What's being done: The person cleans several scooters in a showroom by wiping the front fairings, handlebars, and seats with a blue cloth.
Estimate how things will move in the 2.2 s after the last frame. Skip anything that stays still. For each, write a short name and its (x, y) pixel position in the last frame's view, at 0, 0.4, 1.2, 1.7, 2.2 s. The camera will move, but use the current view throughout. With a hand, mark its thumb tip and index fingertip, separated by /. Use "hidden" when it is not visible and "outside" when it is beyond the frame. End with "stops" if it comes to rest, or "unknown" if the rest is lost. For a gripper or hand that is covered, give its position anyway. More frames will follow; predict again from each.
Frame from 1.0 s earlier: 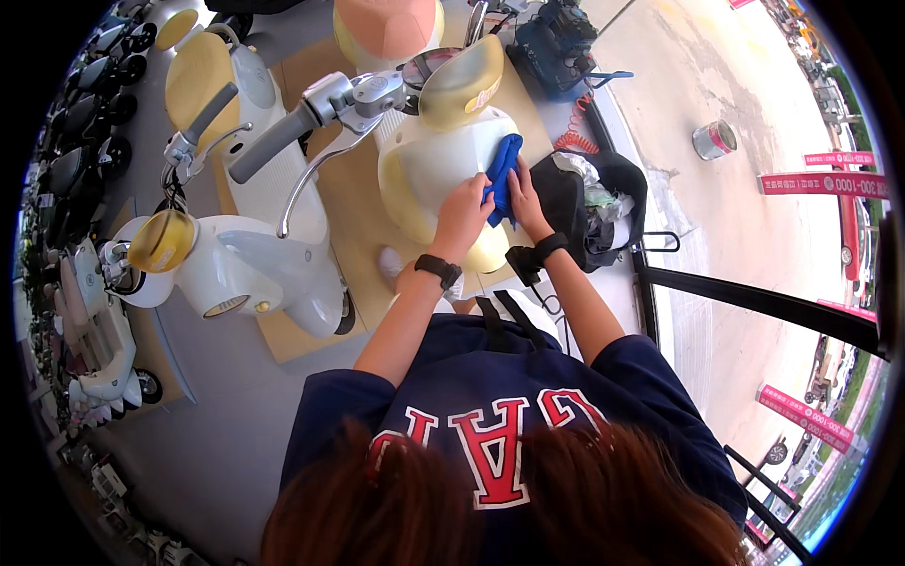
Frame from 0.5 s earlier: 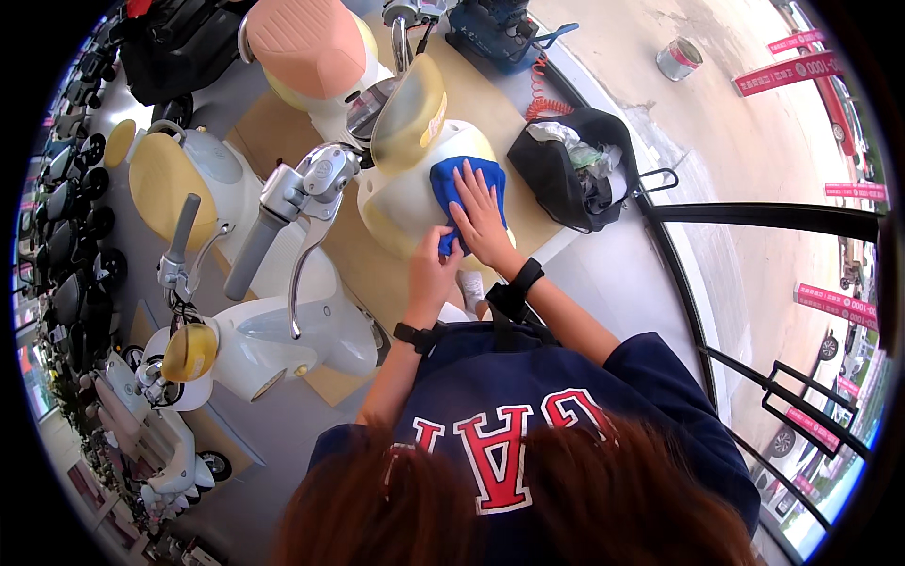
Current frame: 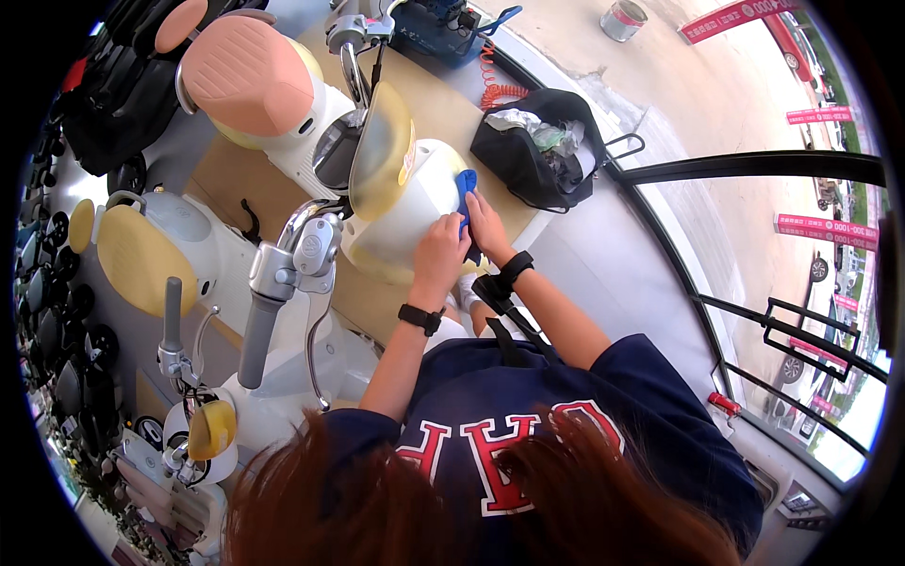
blue cleaning cloth: (467, 202) (452, 201) (423, 130) (362, 166) (369, 108)
left hand: (465, 230)/(461, 219) (445, 249)/(435, 242) (461, 172)/(447, 165) (417, 215)/(411, 222) (411, 122)/(399, 130)
right hand: (465, 196)/(469, 187) (428, 218)/(448, 175) (429, 135)/(415, 116) (376, 208)/(336, 195) (358, 100)/(351, 99)

